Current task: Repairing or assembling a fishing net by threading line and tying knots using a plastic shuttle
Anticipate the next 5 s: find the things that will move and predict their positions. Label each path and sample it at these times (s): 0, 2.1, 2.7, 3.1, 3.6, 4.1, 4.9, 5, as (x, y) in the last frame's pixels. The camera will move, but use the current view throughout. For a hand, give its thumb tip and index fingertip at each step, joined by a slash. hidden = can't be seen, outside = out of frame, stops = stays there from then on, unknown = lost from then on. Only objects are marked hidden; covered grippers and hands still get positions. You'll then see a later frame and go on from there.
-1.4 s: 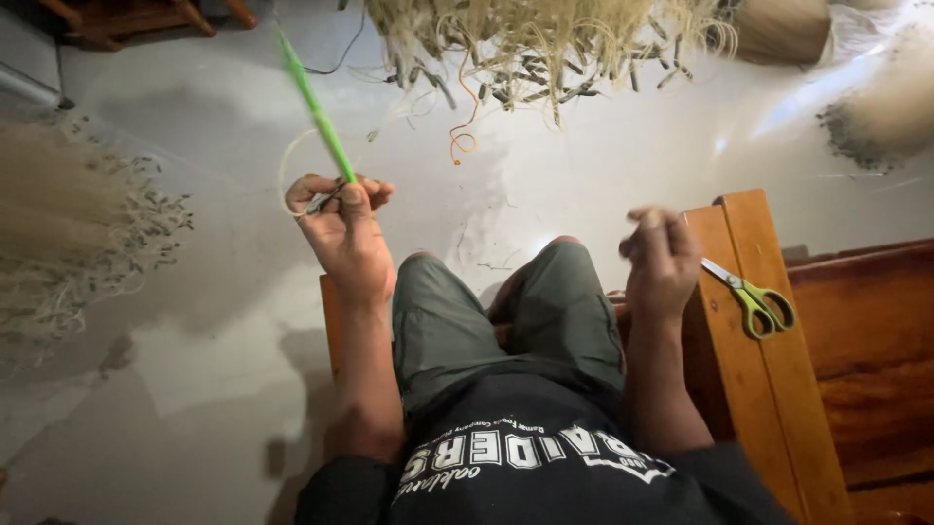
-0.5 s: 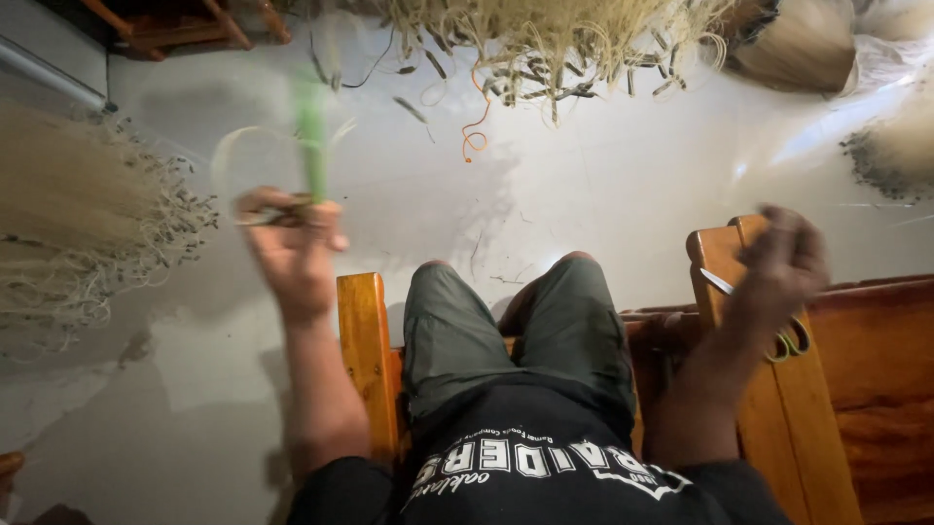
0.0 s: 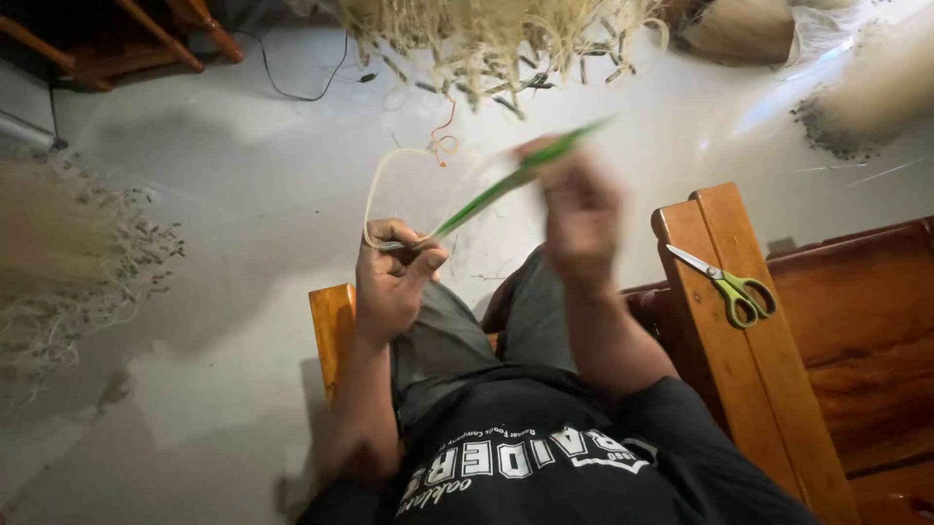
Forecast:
green plastic netting shuttle: (518, 178) (496, 243) (420, 275) (480, 206) (408, 202) (447, 179) (503, 191) (512, 206)
pale net cord with lead weights: (391, 242) (340, 253) (337, 264) (272, 266) (271, 277) (285, 247) (340, 189) (415, 182)
left hand: (440, 253)/(412, 242) (391, 247)/(358, 250) (390, 261)/(351, 261) (310, 255)/(287, 265) (218, 267)/(250, 273) (241, 243)/(270, 241) (303, 181)/(321, 156) (358, 173)/(397, 159)
right hand: (549, 170)/(532, 156) (498, 269)/(509, 232) (417, 263)/(405, 258) (435, 220)/(434, 213) (370, 220)/(370, 219) (426, 170)/(425, 163) (471, 178)/(473, 175) (472, 183)/(474, 182)

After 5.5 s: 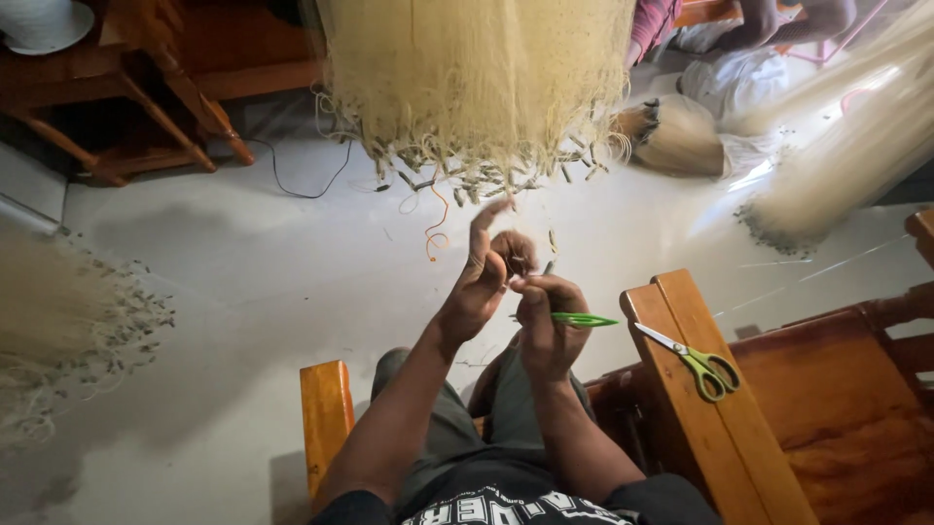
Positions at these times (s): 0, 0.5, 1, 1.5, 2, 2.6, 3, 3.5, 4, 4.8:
green plastic netting shuttle: (569, 318) (547, 299) (530, 276) (514, 280) (526, 265) (532, 274) (532, 275) (533, 278) (489, 267) (445, 280)
pale net cord with lead weights: (514, 271) (448, 276) (329, 278) (399, 274) (428, 267) (428, 277) (426, 280) (430, 280) (418, 282) (431, 255)
left hand: (487, 259)/(508, 206) (398, 236)/(430, 230) (290, 267)/(328, 272) (364, 270)/(368, 275) (431, 273)/(409, 291) (432, 279)/(410, 296) (431, 283)/(408, 301) (431, 286)/(411, 310) (422, 281)/(388, 305) (457, 260)/(419, 278)
right hand: (530, 283)/(533, 279) (502, 280)/(504, 275) (467, 264)/(474, 257) (453, 265)/(458, 261) (463, 264)/(465, 261) (471, 270)/(473, 265) (471, 272)/(473, 267) (470, 276)/(472, 272) (506, 264)/(469, 233) (447, 280)/(431, 280)

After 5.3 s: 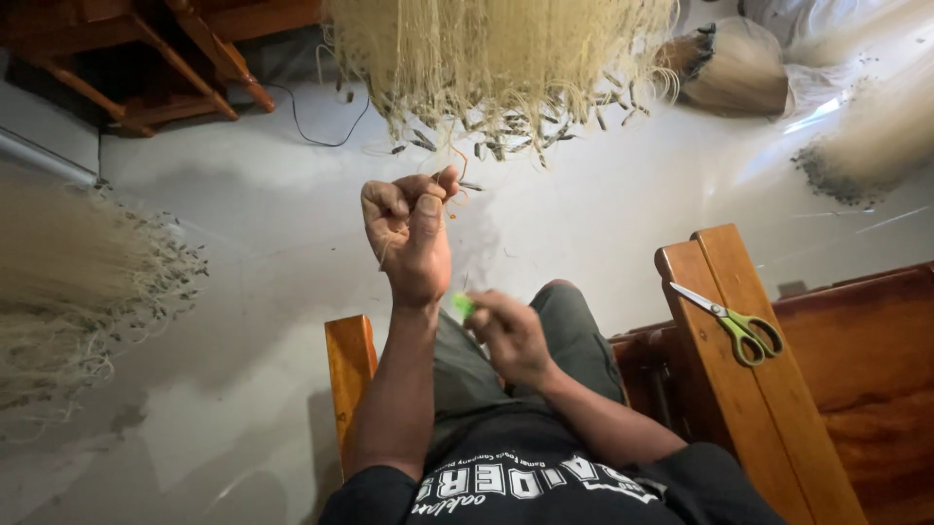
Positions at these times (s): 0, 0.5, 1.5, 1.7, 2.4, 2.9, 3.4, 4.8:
green plastic netting shuttle: (466, 308) (520, 197) (620, 292) (543, 319) (511, 337) (544, 352) (491, 360) (602, 330)
pale net cord with lead weights: (435, 190) (444, 193) (414, 174) (426, 178) (417, 201) (405, 202) (423, 210) (358, 213)
left hand: (435, 192)/(400, 211) (442, 203)/(407, 224) (413, 180)/(386, 203) (426, 182)/(397, 206) (420, 210)/(380, 233) (406, 211)/(368, 232) (424, 213)/(383, 230) (359, 211)/(326, 227)
right hand: (475, 314)/(461, 301) (536, 219)/(545, 183) (599, 307)/(602, 282) (533, 333)/(527, 339) (493, 340)/(501, 358) (522, 347)/(531, 370) (482, 365)/(494, 376) (586, 345)/(585, 345)

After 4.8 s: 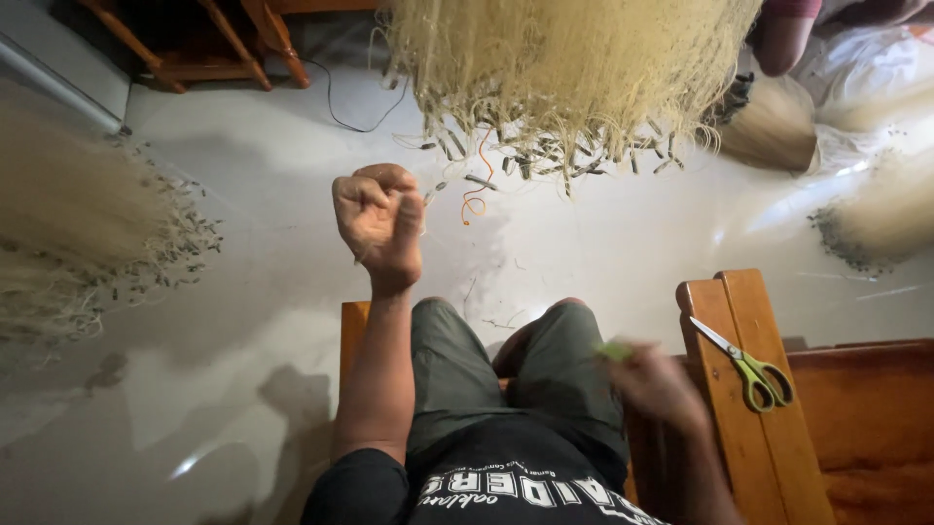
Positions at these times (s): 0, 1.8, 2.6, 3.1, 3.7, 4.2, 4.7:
green plastic netting shuttle: (617, 351) (728, 291) (559, 359) (781, 300) (549, 206) (508, 229) (687, 295)
pale net cord with lead weights: (416, 197) (446, 164) (443, 165) (421, 168) (459, 226) (495, 195) (486, 185)
left hand: (418, 194)/(381, 205) (432, 159)/(418, 173) (452, 162)/(399, 187) (416, 170)/(409, 193) (448, 207)/(443, 231) (514, 214)/(488, 230) (478, 172)/(460, 196)
right hand: (600, 364)/(598, 364) (701, 301)/(694, 296) (556, 373)/(565, 379) (743, 287)/(737, 311) (527, 211)/(536, 190) (513, 232)/(514, 202) (671, 312)/(673, 292)

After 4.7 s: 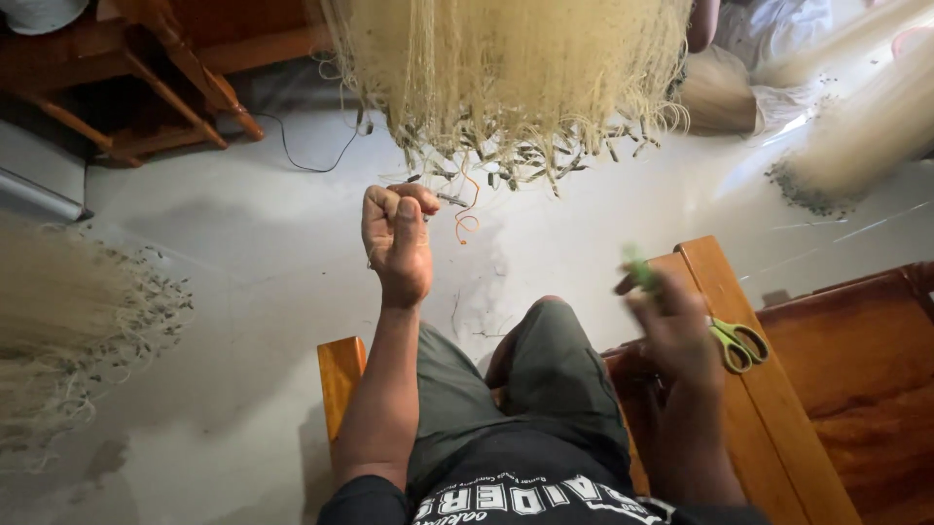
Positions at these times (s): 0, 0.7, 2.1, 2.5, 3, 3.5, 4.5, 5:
green plastic netting shuttle: (641, 274) (537, 367) (501, 210) (512, 202) (452, 259) (626, 284) (680, 264) (564, 490)
pale net cord with lead weights: (420, 207) (410, 204) (410, 265) (415, 265) (423, 256) (396, 235) (340, 232) (318, 217)
left hand: (408, 197)/(399, 222) (415, 196)/(373, 231) (372, 260)/(384, 251) (373, 263)/(387, 252) (397, 254)/(427, 253) (366, 245)/(400, 257) (313, 233)/(319, 239) (331, 215)/(287, 234)
right hand: (629, 293)/(628, 273) (527, 375)/(539, 393) (470, 223)/(475, 203) (477, 215)/(485, 202) (442, 299)/(435, 260) (600, 292)/(580, 297) (658, 271)/(662, 266) (544, 474)/(520, 491)

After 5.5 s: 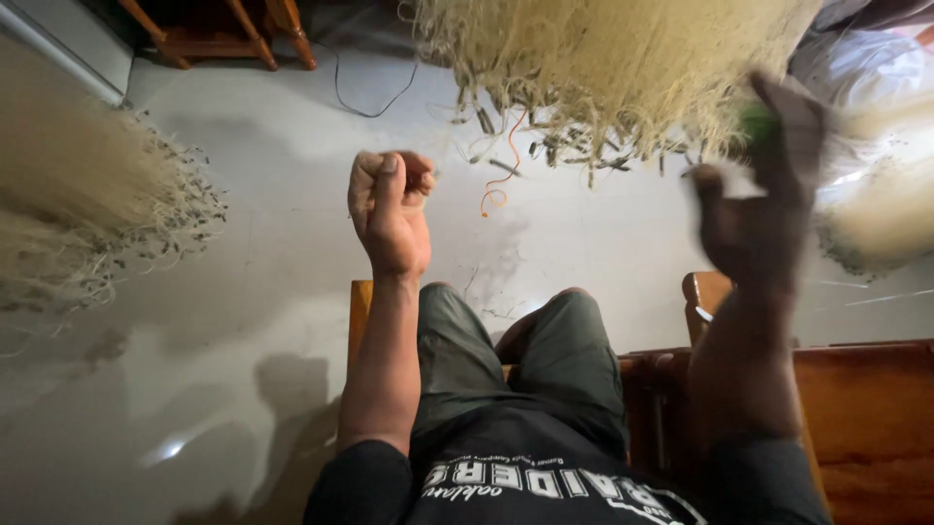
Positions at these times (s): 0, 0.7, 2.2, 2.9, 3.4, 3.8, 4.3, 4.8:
green plastic netting shuttle: (756, 127) (580, 124) (506, 181) (585, 248) (703, 252) (622, 270) (527, 176) (546, 196)
pale net cord with lead weights: (409, 172) (428, 201) (460, 171) (457, 164) (437, 169) (427, 168) (446, 184) (455, 190)
left hand: (392, 160)/(396, 182) (413, 187)/(431, 206) (471, 161)/(475, 177) (449, 154)/(457, 166) (433, 165)/(409, 178) (423, 170)/(403, 195) (447, 190)/(426, 217) (459, 199)/(438, 224)
right hand: (724, 159)/(736, 108) (481, 152)/(497, 141) (495, 200)/(489, 156) (607, 287)/(587, 272) (672, 290)/(674, 266) (604, 273)/(610, 287) (485, 193)/(498, 157) (500, 203)/(496, 205)

